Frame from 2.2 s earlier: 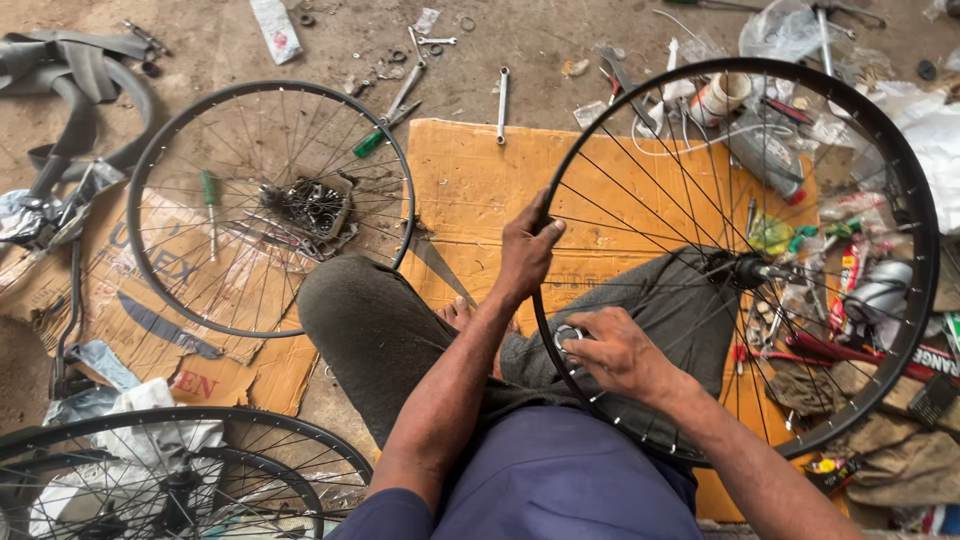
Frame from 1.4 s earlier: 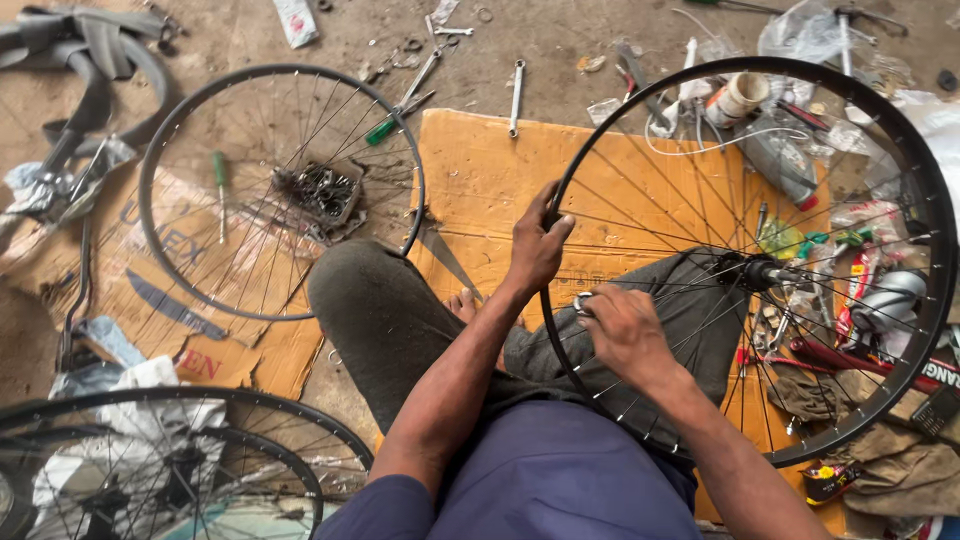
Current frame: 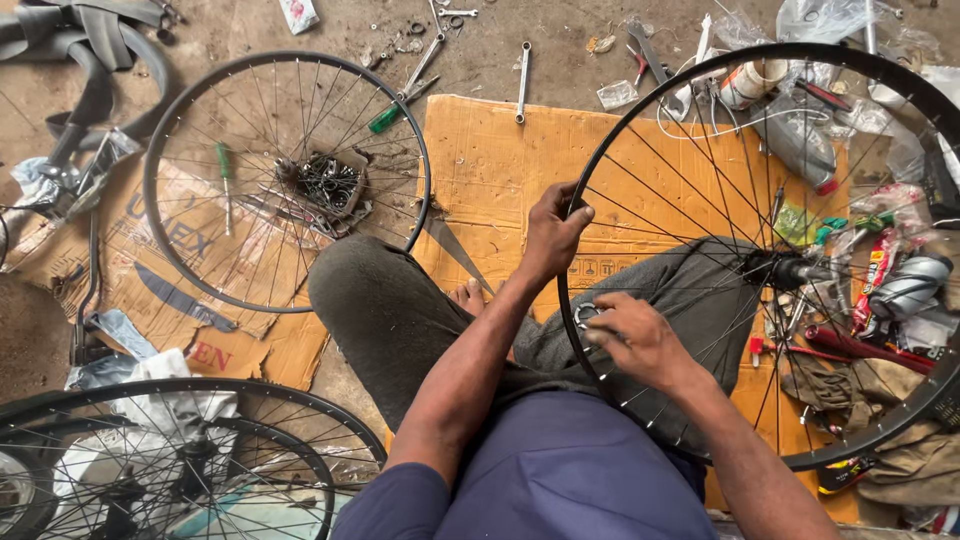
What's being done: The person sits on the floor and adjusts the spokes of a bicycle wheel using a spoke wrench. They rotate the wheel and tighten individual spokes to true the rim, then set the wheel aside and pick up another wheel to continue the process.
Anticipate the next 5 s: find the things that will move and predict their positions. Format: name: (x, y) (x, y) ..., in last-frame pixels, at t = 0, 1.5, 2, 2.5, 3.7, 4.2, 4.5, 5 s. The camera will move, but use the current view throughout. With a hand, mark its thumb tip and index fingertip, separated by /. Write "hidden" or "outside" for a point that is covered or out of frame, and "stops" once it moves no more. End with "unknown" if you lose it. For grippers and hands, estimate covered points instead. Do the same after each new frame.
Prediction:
round silver spoke wrench: (588, 315) (584, 326) (585, 327) (588, 322) (619, 310) (594, 318) stops
right hand: (593, 338)/(591, 316) (589, 326)/(580, 308) (586, 328)/(583, 312) (587, 326)/(582, 307) (612, 331)/(620, 323) (602, 330)/(599, 314) (598, 336)/(595, 308) (603, 333)/(604, 318)

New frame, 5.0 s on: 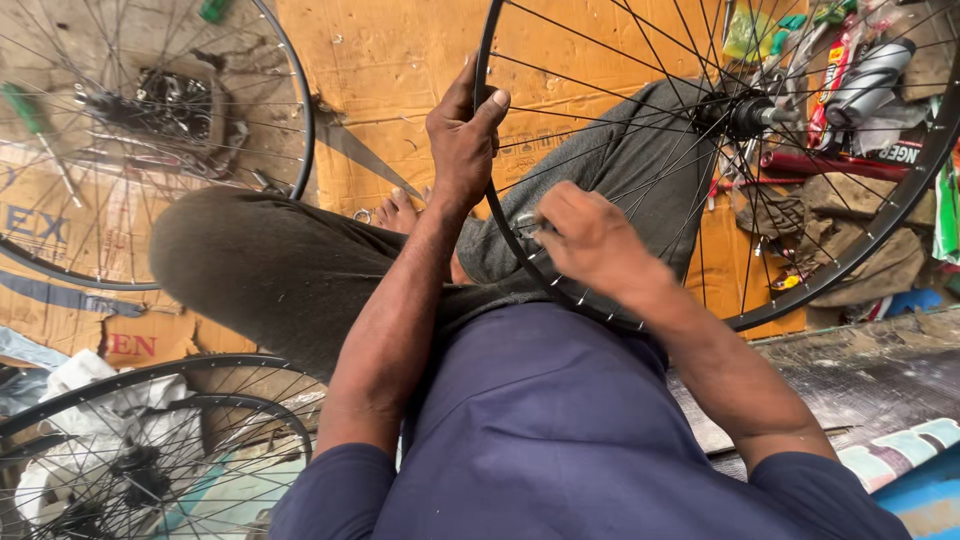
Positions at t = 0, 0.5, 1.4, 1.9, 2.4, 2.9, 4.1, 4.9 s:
round silver spoke wrench: (530, 226) (525, 237) (534, 244) (552, 236) (544, 240) (543, 225) (519, 235) (523, 237)
left hand: (502, 98)/(479, 53) (486, 107)/(472, 76) (481, 97)/(479, 77) (490, 94)/(473, 60) (499, 90)/(484, 54) (498, 94)/(479, 58) (490, 98)/(464, 51) (484, 106)/(460, 60)

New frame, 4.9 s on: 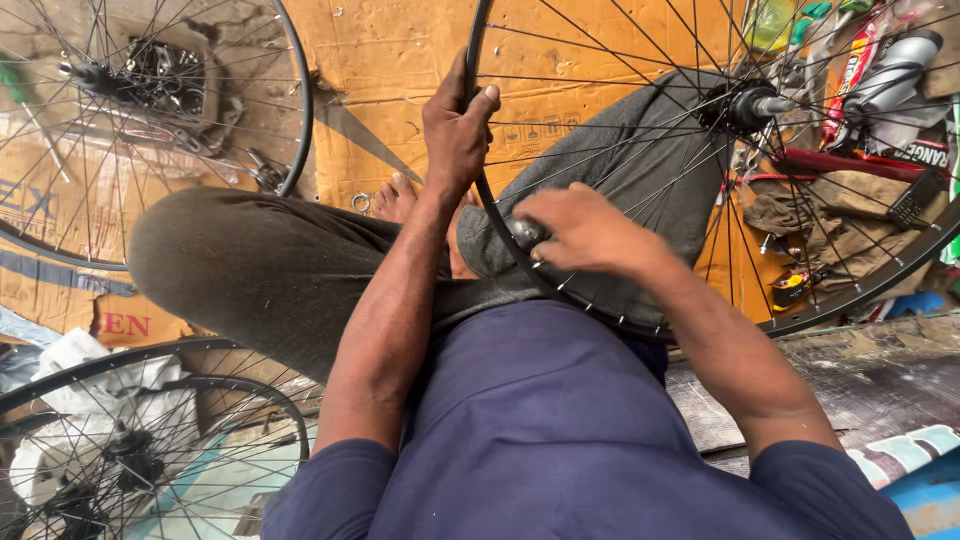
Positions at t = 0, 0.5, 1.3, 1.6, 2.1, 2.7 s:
black spoked bicycle wheel: (739, 105) (743, 109) (746, 103) (715, 84) (663, 31) (689, 53)
round silver spoke wrench: (525, 233) (527, 234) (539, 210) (505, 196) (463, 156) (491, 180)
left hand: (489, 94)/(464, 43) (490, 92)/(468, 43) (497, 85)/(472, 34) (460, 78)/(428, 28) (447, 23)/outside (466, 45)/outside
right hand: (538, 246)/(524, 221) (533, 232)/(528, 213) (542, 238)/(539, 216) (517, 219)/(513, 201) (471, 163)/(460, 145) (503, 205)/(501, 177)

